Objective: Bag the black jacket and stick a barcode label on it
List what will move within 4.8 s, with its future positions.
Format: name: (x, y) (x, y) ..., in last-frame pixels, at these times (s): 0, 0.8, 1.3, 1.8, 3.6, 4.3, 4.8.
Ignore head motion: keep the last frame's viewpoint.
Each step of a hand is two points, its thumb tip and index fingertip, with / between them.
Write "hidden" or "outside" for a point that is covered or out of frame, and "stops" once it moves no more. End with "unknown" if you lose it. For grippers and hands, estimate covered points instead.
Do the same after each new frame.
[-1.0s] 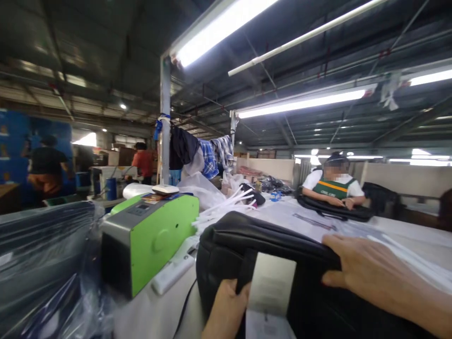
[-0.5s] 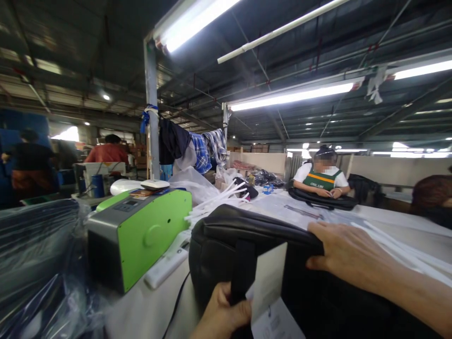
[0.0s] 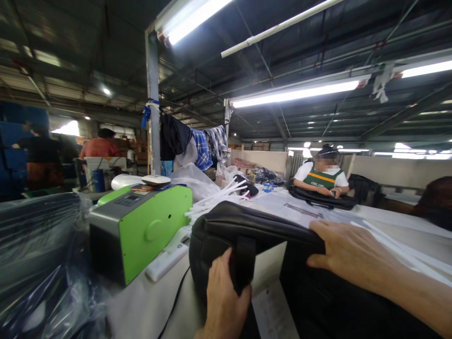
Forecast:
black fabric bag with handles: (293, 278) (292, 272) (275, 255) (315, 294) (322, 294) (296, 271) (307, 270)
bunch of black and white hang tags: (272, 292) (305, 313) (296, 294) (289, 276) hidden hidden hidden
left hand: (242, 280)/(235, 253) (281, 286)/(282, 291) unknown
right hand: (312, 253)/(316, 243) (311, 254)/(315, 242) (304, 262)/(308, 234) (314, 256)/(314, 242) (311, 260)/(315, 243) (356, 281)/(338, 259) (423, 317)/(359, 266)

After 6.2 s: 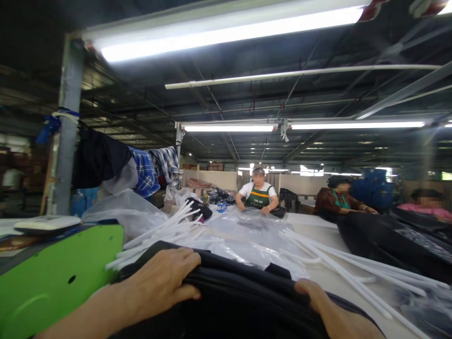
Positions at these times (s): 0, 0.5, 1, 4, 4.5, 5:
black fabric bag with handles: (237, 306) (238, 329) outside outside outside outside
left hand: (195, 292)/(195, 275) (136, 305)/(170, 253) (153, 276)/(146, 269) outside/(205, 336) outside/(225, 326) (194, 298)/(191, 313)

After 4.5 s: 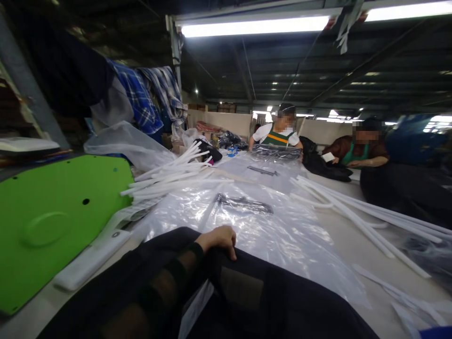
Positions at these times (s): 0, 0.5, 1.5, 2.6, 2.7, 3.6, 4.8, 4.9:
black fabric bag with handles: (215, 297) (210, 301) (226, 329) stops
bunch of black and white hang tags: (222, 292) (208, 294) (200, 317) (205, 321) (210, 318) (216, 322) (209, 324) (211, 322)
left hand: (234, 260)/(233, 248) (203, 228)/(200, 239) (204, 311)/(201, 287) (188, 296)/(196, 297) (199, 322)/(206, 315) (192, 335)/(199, 331) (165, 294)/(168, 281) (163, 293)/(167, 283)

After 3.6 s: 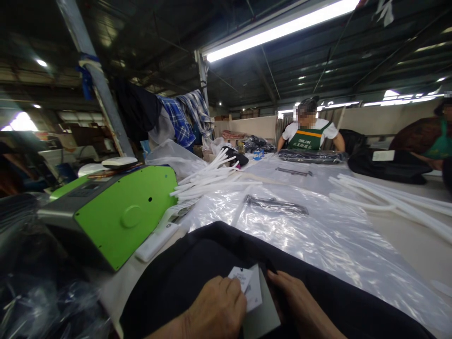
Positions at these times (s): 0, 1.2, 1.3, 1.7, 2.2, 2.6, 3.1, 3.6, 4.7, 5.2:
bunch of black and white hang tags: (253, 299) (246, 298) (248, 298) (252, 309) (255, 314) (253, 311) (242, 312) (242, 312) (233, 314) (228, 305)
left hand: (233, 304)/(238, 303) (209, 267)/(211, 259) (208, 267)/(210, 261) (237, 300)/(236, 265) (223, 257)/(221, 269) (224, 267)/(220, 275) (245, 314)/(253, 301) (250, 311)/(252, 296) (237, 322)/(249, 307) (217, 326)/(229, 297)
right hand: (265, 271)/(269, 286) (262, 292)/(263, 289) (263, 292)/(263, 289) (263, 297)/(259, 292) (271, 309)/(264, 305) (268, 312)/(263, 306) (257, 314)/(255, 311) (256, 306)/(255, 303) (246, 308)/(249, 311) (246, 304)/(250, 320)

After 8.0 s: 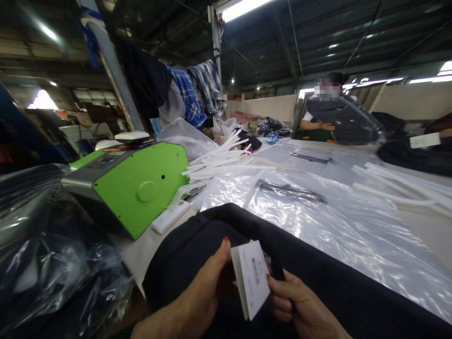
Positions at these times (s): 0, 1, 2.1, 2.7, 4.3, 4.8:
black fabric bag with handles: (281, 281) (281, 281) (281, 281) (276, 276) (271, 276) (257, 228)
bunch of black and white hang tags: (251, 279) (246, 289) (250, 292) (246, 277) (235, 269) hidden
left hand: (235, 242)/(257, 266) (228, 284)/(246, 267) (241, 307)/(260, 288) (242, 296)/(253, 276) (246, 258)/(246, 260) (293, 227)/(284, 233)
right hand: (270, 279)/(264, 276) (258, 303)/(262, 300) (260, 314)/(252, 301) (308, 209)/(307, 213) unknown

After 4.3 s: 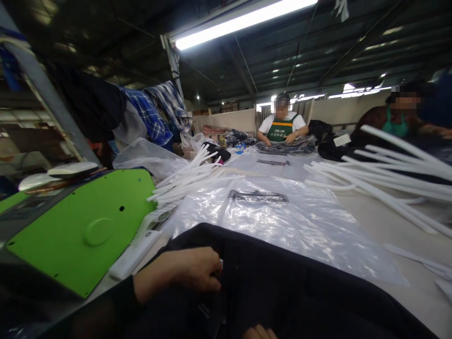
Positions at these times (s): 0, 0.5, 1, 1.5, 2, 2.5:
black fabric bag with handles: (244, 292) (231, 242) (228, 253) (218, 247) (221, 250) (221, 250)
left hand: (219, 281)/(220, 282) (263, 232)/(258, 239) (264, 232)/(257, 240) (263, 232)/(258, 238) (246, 220)/(246, 222) (252, 219)/(246, 225)

